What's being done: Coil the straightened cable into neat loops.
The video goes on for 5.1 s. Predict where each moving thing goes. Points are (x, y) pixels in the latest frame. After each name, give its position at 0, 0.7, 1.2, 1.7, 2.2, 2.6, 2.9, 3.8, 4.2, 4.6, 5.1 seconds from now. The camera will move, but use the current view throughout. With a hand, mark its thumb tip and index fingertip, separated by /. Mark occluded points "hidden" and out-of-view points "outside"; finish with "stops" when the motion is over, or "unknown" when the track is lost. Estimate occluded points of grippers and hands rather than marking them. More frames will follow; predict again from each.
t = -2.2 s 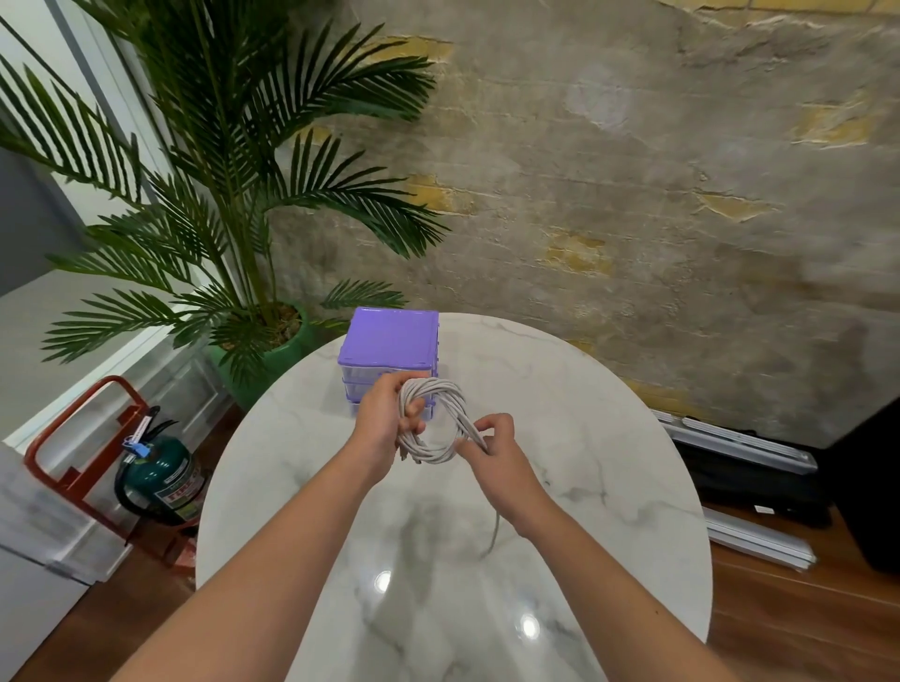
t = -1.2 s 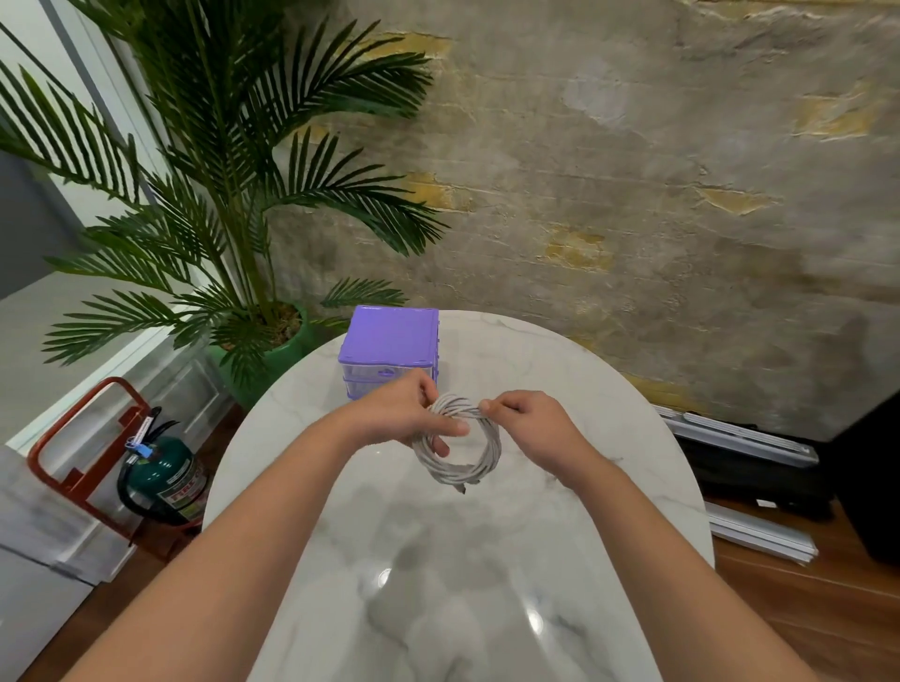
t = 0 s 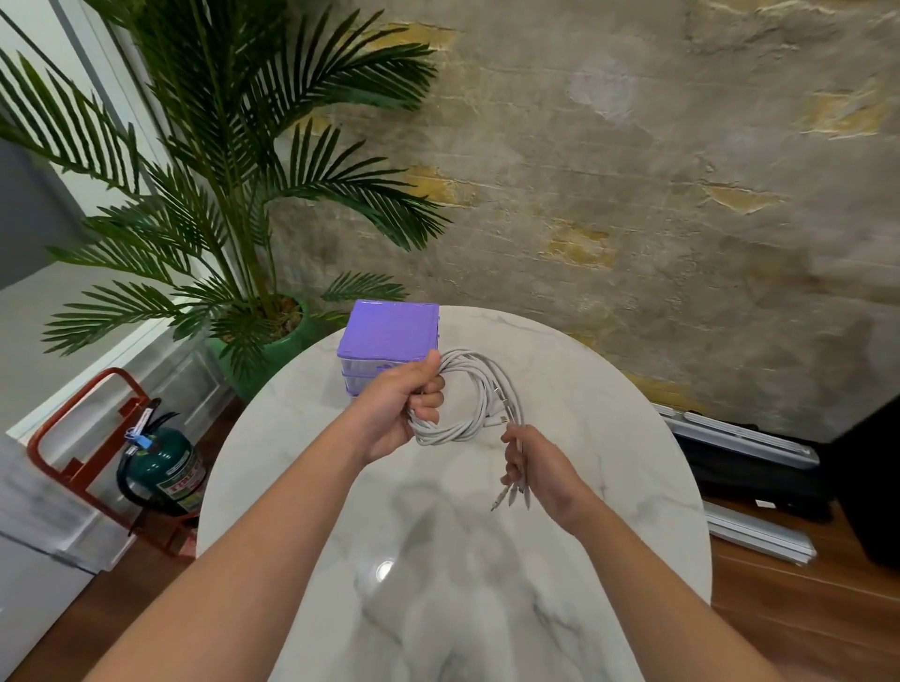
coiled light grey cable: (458, 399) (452, 399) (462, 440) (477, 427) (475, 425) (481, 432) (493, 436) (485, 427) (477, 424) (469, 424) (428, 395)
left hand: (438, 354)/(427, 373) (433, 348)/(427, 369) (466, 388)/(463, 399) (469, 380)/(471, 393) (460, 373)/(459, 395) (471, 383)/(476, 397) (482, 391)/(488, 402) (481, 384)/(490, 383) (475, 379)/(478, 375) (458, 392)/(459, 388) (410, 363)/(410, 366)
right hand: (506, 431)/(501, 446) (501, 446)/(493, 457) (523, 450)/(526, 463) (519, 408)/(508, 404) (527, 414)/(513, 414) (526, 413)/(505, 415) (507, 419)/(486, 411) (479, 448)/(502, 432) (468, 428)/(473, 464) (465, 441)/(472, 467) (470, 451)/(471, 491)

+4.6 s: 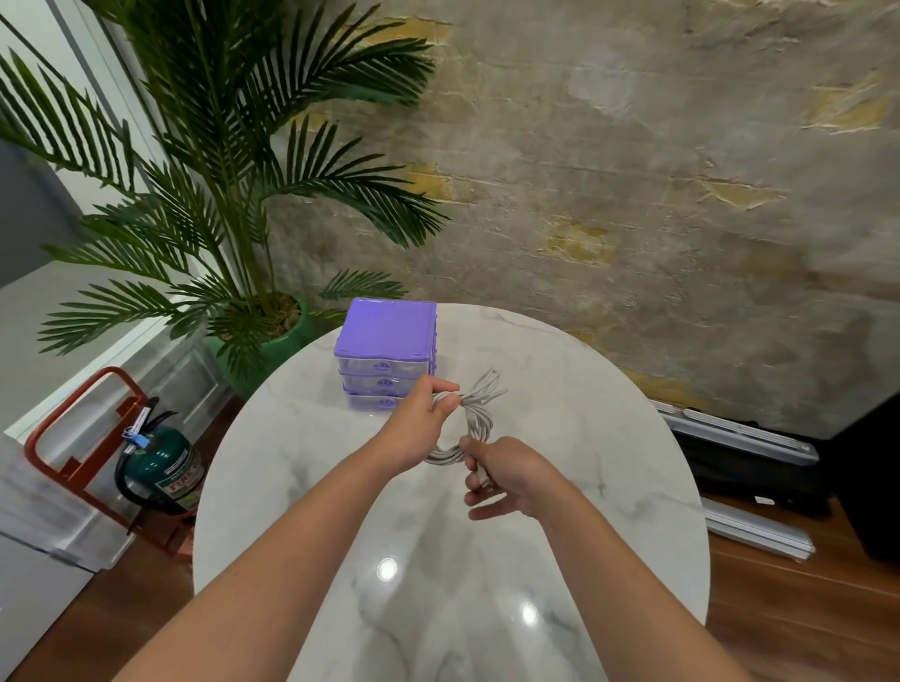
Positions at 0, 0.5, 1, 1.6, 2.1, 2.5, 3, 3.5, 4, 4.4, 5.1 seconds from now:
coiled light grey cable: (465, 423) (424, 394) (451, 423) (451, 427) (443, 418) (447, 420) (443, 417) (449, 446) (451, 446) (462, 465) (454, 437)
left hand: (454, 391)/(455, 387) (405, 362)/(406, 365) (435, 384)/(442, 396) (445, 382)/(445, 399) (418, 363)/(428, 397) (430, 369)/(433, 386) (426, 357)/(426, 388) (459, 390)/(454, 417) (454, 391)/(435, 399) (477, 421)/(474, 404) (451, 405)/(459, 402)
right hand: (462, 440)/(468, 467) (466, 450)/(467, 491) (480, 450)/(487, 433) (473, 430)/(479, 440) (493, 415)/(498, 428) (479, 418)/(484, 433) (485, 411)/(493, 427) (483, 409)/(489, 432) (478, 411)/(494, 442) (495, 399)/(488, 429) (503, 400)/(482, 394)

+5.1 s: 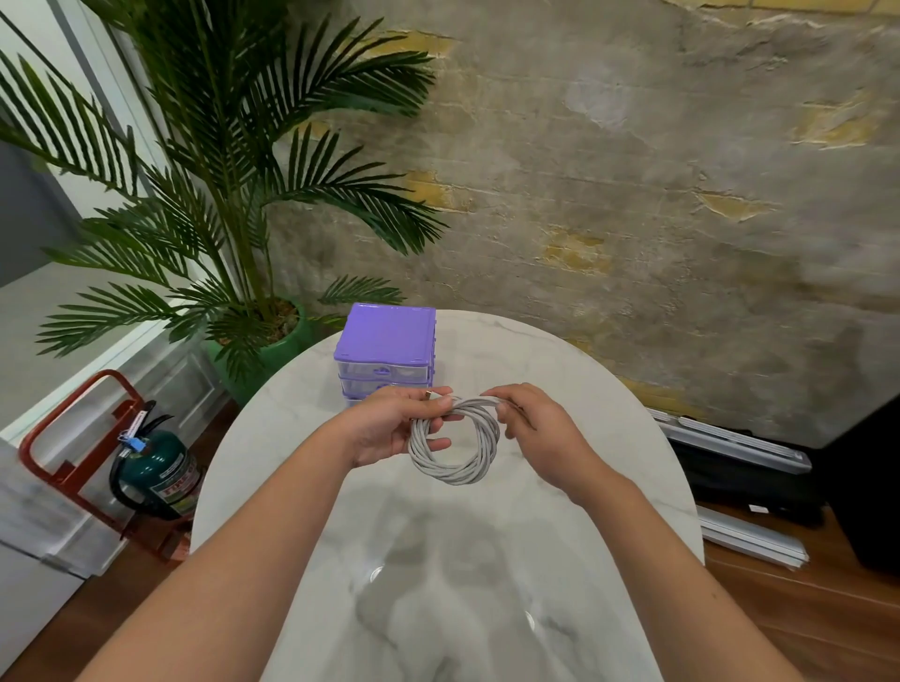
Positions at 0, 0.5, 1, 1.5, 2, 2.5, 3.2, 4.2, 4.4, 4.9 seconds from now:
coiled light grey cable: (454, 440) (460, 439) (459, 439) (471, 430) (471, 426) (468, 416) (451, 473) (456, 458) (461, 445) (462, 441)
left hand: (451, 409)/(458, 406) (446, 401)/(461, 399) (447, 393)/(463, 395) (454, 392)/(472, 392) (455, 386)/(470, 386) (455, 381)/(456, 373) (479, 414)/(465, 421) (449, 403)/(456, 422) (455, 388)/(455, 420) (451, 382)/(473, 413)
right hand: (503, 404)/(481, 398) (504, 429)/(500, 441) (490, 437)/(479, 432) (491, 420)/(475, 411) (477, 420)/(461, 415) (461, 416)/(467, 421) (457, 458)/(456, 453) (483, 468)/(481, 449) (478, 425)/(480, 419) (489, 415)/(487, 412)

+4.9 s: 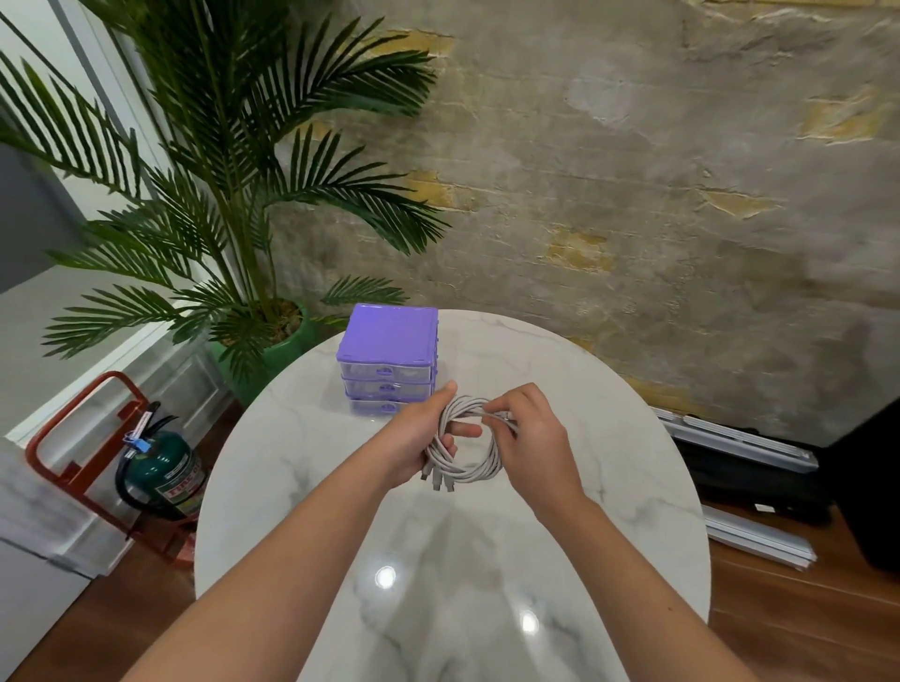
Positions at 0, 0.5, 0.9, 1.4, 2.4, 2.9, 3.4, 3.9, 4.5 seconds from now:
coiled light grey cable: (465, 442) (462, 446) (459, 432) (457, 437) (441, 453) (448, 454) (445, 479) (428, 525) (402, 550)
left hand: (454, 382)/(476, 413) (454, 386)/(463, 420) (452, 376)/(451, 388) (447, 387)/(460, 403) (456, 400)/(434, 394) (452, 403)/(452, 411) (437, 427)/(452, 440) (408, 515)/(417, 511) (369, 546)/(373, 532)
right hand: (492, 416)/(490, 412) (490, 430)/(489, 416) (478, 415)/(493, 414) (478, 425)/(485, 411) (461, 431)/(469, 425) (473, 437)/(482, 428) (468, 456)/(480, 447) (452, 517)/(463, 510) (430, 558)/(430, 543)

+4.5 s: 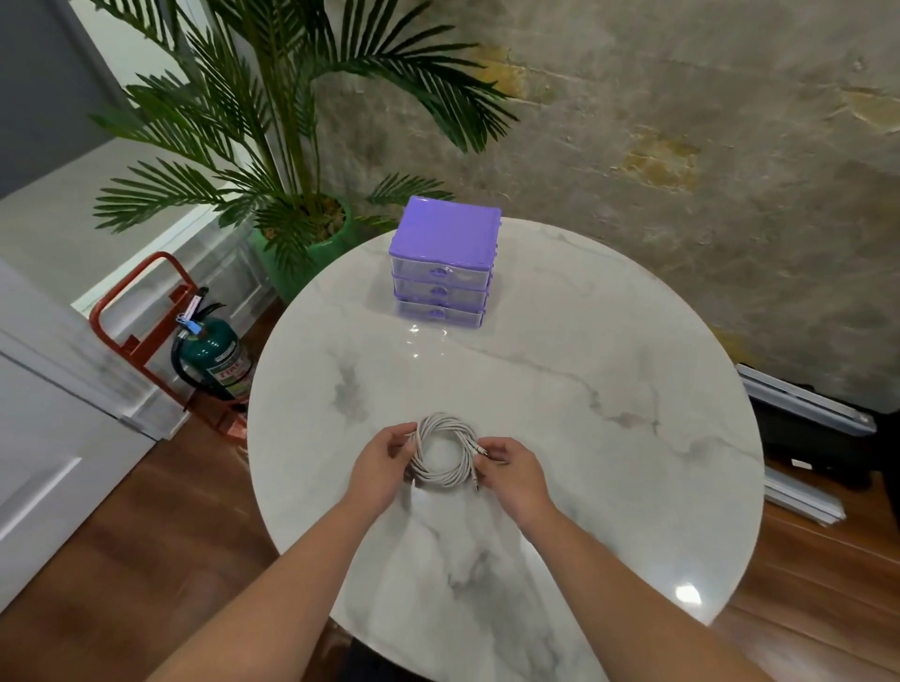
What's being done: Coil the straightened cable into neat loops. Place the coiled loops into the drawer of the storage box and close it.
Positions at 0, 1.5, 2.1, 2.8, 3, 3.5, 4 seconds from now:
clear drawer with purple handle: (440, 314) (419, 284) (413, 315) (426, 341) (428, 350) stops
left hand: (414, 442)/(417, 430) (414, 245)/(409, 259) (413, 240)/(407, 256) (410, 242)/(406, 253) (411, 243)/(406, 253) (383, 269)/(363, 273) (411, 429)/(403, 425)
right hand: (472, 461)/(475, 447) (431, 314)/(429, 323) (421, 355)/(418, 354) (469, 356)/(474, 355) (468, 361)/(474, 361) (502, 367)/(500, 378) (465, 435)/(471, 432)

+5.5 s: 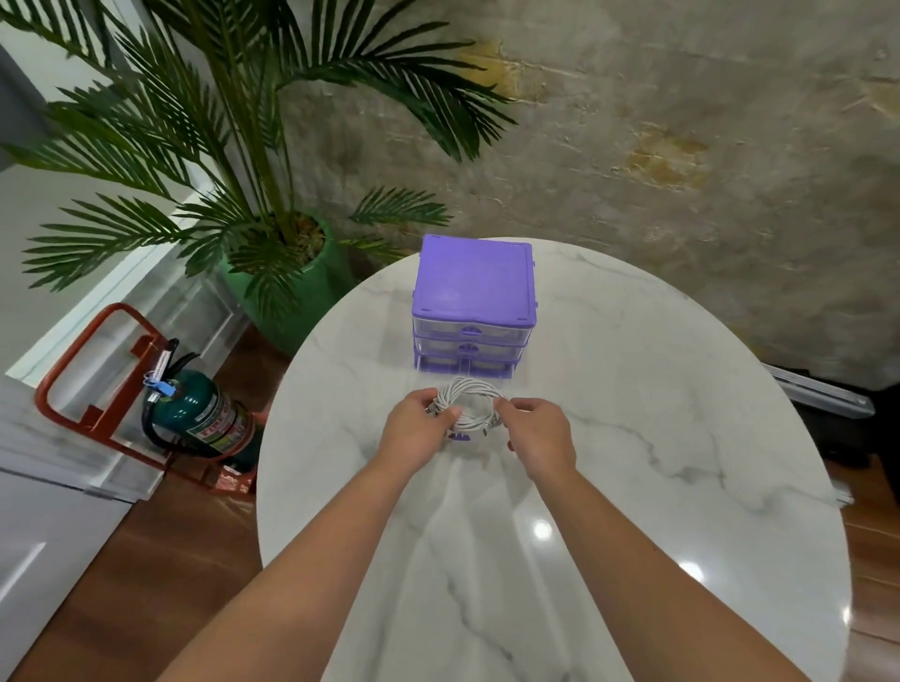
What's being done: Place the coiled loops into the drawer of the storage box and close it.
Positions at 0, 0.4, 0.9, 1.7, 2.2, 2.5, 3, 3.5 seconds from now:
coiled light grey cable: (468, 406) (467, 388) (465, 393) (468, 361) (468, 361) (468, 361) hidden hidden
clear drawer with purple handle: (463, 419) (463, 419) (463, 419) (464, 407) (470, 382) (471, 378) (470, 363) (469, 363)
left hand: (458, 409)/(437, 395) (453, 393)/(448, 383) (429, 404)/(435, 374) (457, 298)/(431, 299) (461, 327)/(446, 312) (446, 390)/(421, 325) (429, 357)/(420, 330) (446, 378)/(431, 342)
right hand: (493, 394)/(498, 405) (498, 383)/(503, 387) (498, 408)/(498, 395) (483, 434)/(484, 415) (486, 398)/(538, 347) (499, 395)/(513, 342) (507, 370)/(515, 359) (531, 377)/(532, 356)

